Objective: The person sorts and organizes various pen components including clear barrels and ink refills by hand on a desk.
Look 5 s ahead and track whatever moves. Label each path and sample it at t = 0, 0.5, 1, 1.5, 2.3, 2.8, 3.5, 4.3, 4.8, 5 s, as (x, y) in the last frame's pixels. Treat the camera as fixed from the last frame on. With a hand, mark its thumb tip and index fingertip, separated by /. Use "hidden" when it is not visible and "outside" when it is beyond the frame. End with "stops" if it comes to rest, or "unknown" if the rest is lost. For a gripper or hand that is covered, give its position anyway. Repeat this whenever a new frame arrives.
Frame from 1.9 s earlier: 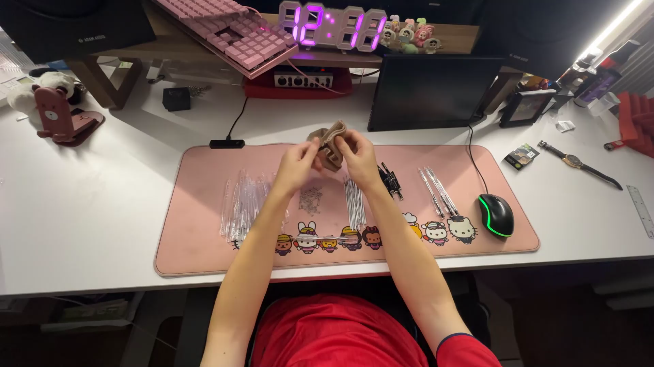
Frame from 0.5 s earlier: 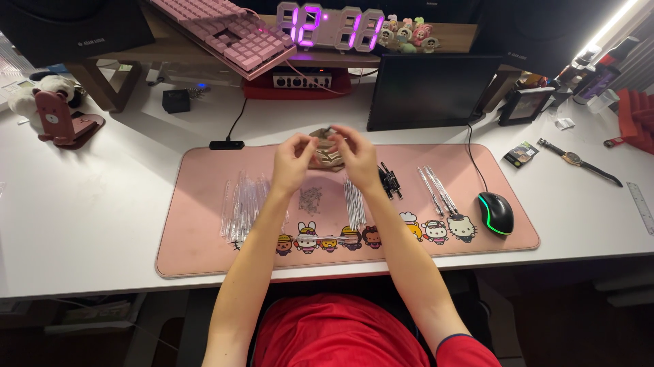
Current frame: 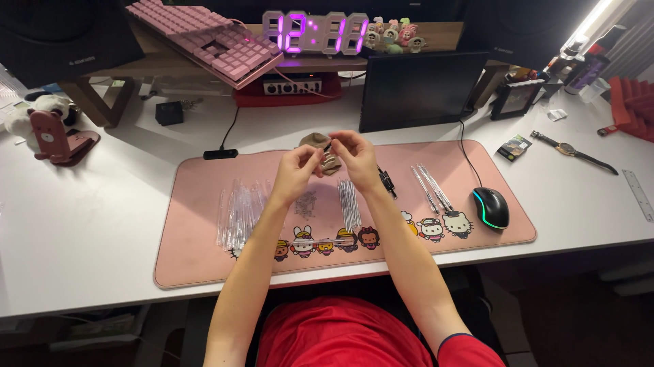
clear pen barrel with refill: (318, 242) (318, 242) (318, 218) (319, 191) (320, 188) (322, 186) (320, 180) (316, 177) stops
black pen clicker piece: (327, 146) (343, 142) (345, 142) (347, 140) (340, 145) (341, 147) (334, 149) (326, 153) stops
left hand: (323, 150)/(326, 158) (343, 243)/(344, 225) (337, 246)/(335, 237) (329, 178)/(330, 170) (327, 169)/(330, 164) (328, 170)/(331, 166) (325, 167)/(329, 163) (320, 160)/(324, 160) stops
right hand: (331, 141)/(329, 133) (352, 131)/(353, 124) (353, 130)/(353, 124) (355, 129)/(357, 124) (348, 132)/(349, 127) (346, 133)/(346, 128) (340, 136)/(341, 132) (329, 144)/(329, 141) (328, 143)/(325, 142) (329, 143)/(325, 137)

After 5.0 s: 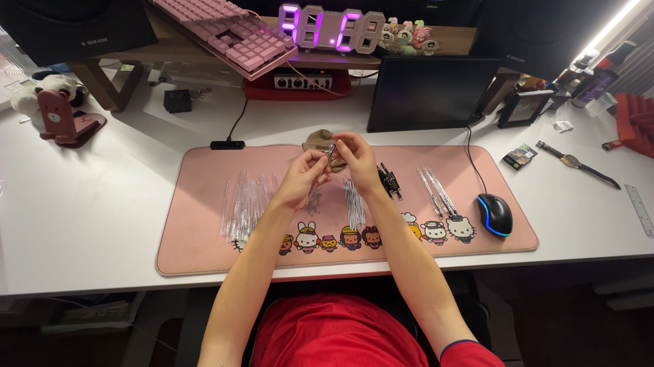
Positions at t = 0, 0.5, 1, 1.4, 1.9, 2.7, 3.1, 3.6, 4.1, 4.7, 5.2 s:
clear pen barrel with refill: (321, 174) (320, 175) (319, 174) (319, 178) (321, 177) (306, 148) (337, 146) (364, 141) (417, 178) (420, 185) (422, 192)
left hand: (326, 158)/(328, 156) (325, 157)/(329, 156) (325, 156)/(328, 155) (325, 155)/(328, 154) (328, 157)/(332, 156) (310, 145)/(318, 150) (303, 143)/(322, 148) (334, 169)/(346, 156) (326, 167)/(338, 155) (308, 148)/(323, 146) (260, 134)/(301, 140)
right hand: (337, 141)/(333, 135) (336, 143)/(332, 138) (337, 142)/(334, 132) (332, 146)/(329, 139) (331, 146)/(329, 143) (328, 152)/(322, 154) (347, 138)/(341, 138) (367, 132)/(359, 136) (415, 185)/(421, 180) (387, 165)/(390, 156) (312, 162)/(315, 154)

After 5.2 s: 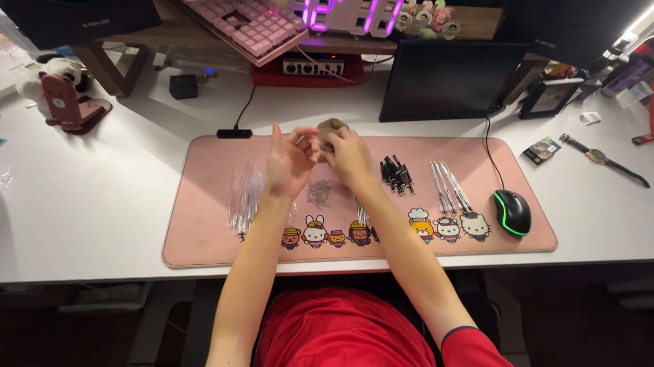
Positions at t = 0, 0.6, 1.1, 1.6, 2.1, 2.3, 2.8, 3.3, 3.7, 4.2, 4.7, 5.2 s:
brown cloth: (331, 135) (334, 136) (332, 135) (330, 136) (332, 138) (332, 136) (331, 137) (339, 138) (342, 136) (348, 131) (353, 130) (346, 129)
empty clear pen barrel: hidden hidden hidden hidden hidden hidden (231, 195) (230, 149) (307, 134) (342, 132) (357, 130) (347, 132)
left hand: (271, 124)/(314, 131) (253, 130)/(311, 130) (248, 133)/(314, 131) (239, 128)/(305, 124) (300, 148)/(294, 148) (237, 175)/(224, 184) (231, 196)/(222, 198) (232, 157)/(228, 170) (319, 126)/(317, 128) (349, 140)/(344, 141) (349, 148)/(344, 150) (349, 145)/(343, 146)
right hand: (324, 153)/(327, 145) (331, 148)/(331, 141) (329, 151)/(332, 142) (331, 151)/(332, 147) (334, 148)/(334, 143) (329, 150)/(332, 142) (326, 157)/(327, 147) (341, 135)/(344, 130) (352, 125)/(353, 119) (346, 126)/(343, 120) (368, 117)/(360, 116) (353, 121)/(349, 121)

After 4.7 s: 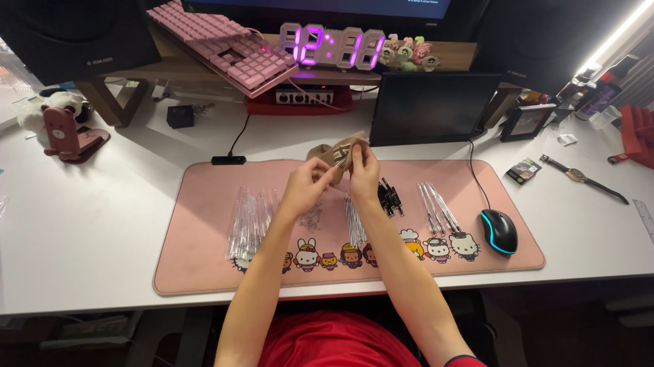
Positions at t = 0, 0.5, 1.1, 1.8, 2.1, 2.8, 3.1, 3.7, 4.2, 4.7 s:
empty clear pen barrel: (344, 155) (335, 156) (342, 153) (330, 165) (333, 160) (327, 160) (314, 154) (334, 145) (347, 146) (346, 143)
left hand: (337, 171)/(333, 173) (337, 169)/(332, 170) (337, 167)/(333, 172) (325, 167)/(324, 175) (328, 166)/(324, 169) (321, 158)/(322, 160) (324, 156)/(323, 149) (331, 160)/(330, 164) (335, 166)/(334, 170) (335, 169)/(330, 171)
right hand: (355, 143)/(347, 142) (340, 146)/(337, 146) (340, 146)/(341, 141) (365, 141)/(359, 137) (363, 145)/(360, 140) (361, 143)/(359, 139) (345, 146)/(345, 141) (333, 152)/(330, 149) (346, 146)/(340, 142) (336, 151)/(332, 146)

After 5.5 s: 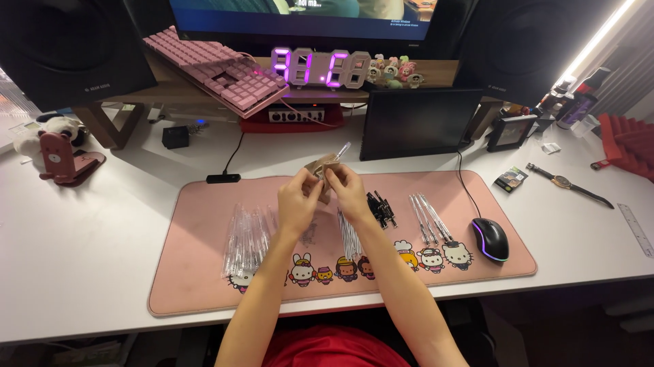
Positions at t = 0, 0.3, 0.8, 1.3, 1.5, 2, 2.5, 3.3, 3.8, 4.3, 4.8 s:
brown cloth: (324, 172) (325, 174) (326, 173) (333, 172) (336, 170) (336, 170) (338, 169) (333, 173) stops
empty clear pen barrel: (336, 159) (338, 157) (338, 160) (337, 165) (332, 173) (331, 176) (332, 175) (320, 173) (322, 180) (316, 178) (304, 174)
left hand: (327, 184)/(322, 184) (328, 181)/(325, 186) (328, 182)/(326, 186) (322, 179)/(324, 181) (324, 183)/(322, 182) (331, 183)/(332, 182) (326, 181)/(328, 184) (324, 174)/(324, 166) (331, 181)/(333, 168) (322, 174)/(325, 166) (314, 172)/(320, 165)
right hand: (327, 169)/(323, 169) (330, 166)/(328, 164) (332, 165)/(330, 163) (346, 157)/(341, 155) (358, 156)/(351, 154) (359, 156)/(352, 159) (363, 156)/(355, 150) (349, 158)/(343, 160) (344, 161)/(341, 157) (343, 160)/(340, 160) (338, 163)/(336, 163)

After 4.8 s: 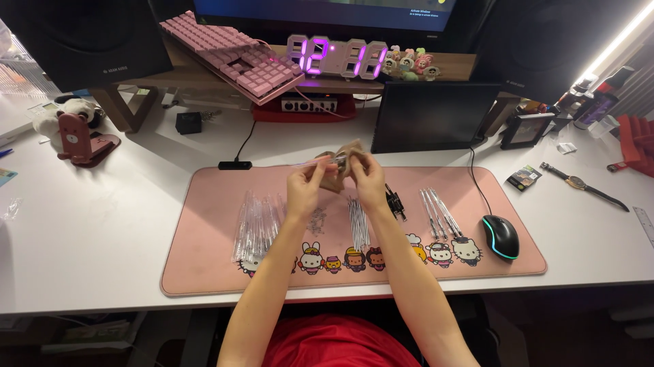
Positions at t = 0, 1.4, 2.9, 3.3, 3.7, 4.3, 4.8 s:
empty clear pen barrel: (315, 163) (348, 163) (335, 165) (321, 165) (310, 155) (338, 171) (335, 171)
left hand: (325, 161)/(331, 155) (342, 174)/(337, 172) (327, 167)/(327, 164) (335, 168)/(336, 157) (316, 161)/(322, 164) (339, 174)/(339, 175) (334, 171)/(339, 179)
right hand: (349, 153)/(346, 154) (345, 154)/(339, 153) (362, 150)/(358, 146) (348, 153)/(346, 150) (354, 152)/(350, 150) (360, 151)/(354, 153) (361, 151)/(356, 152)

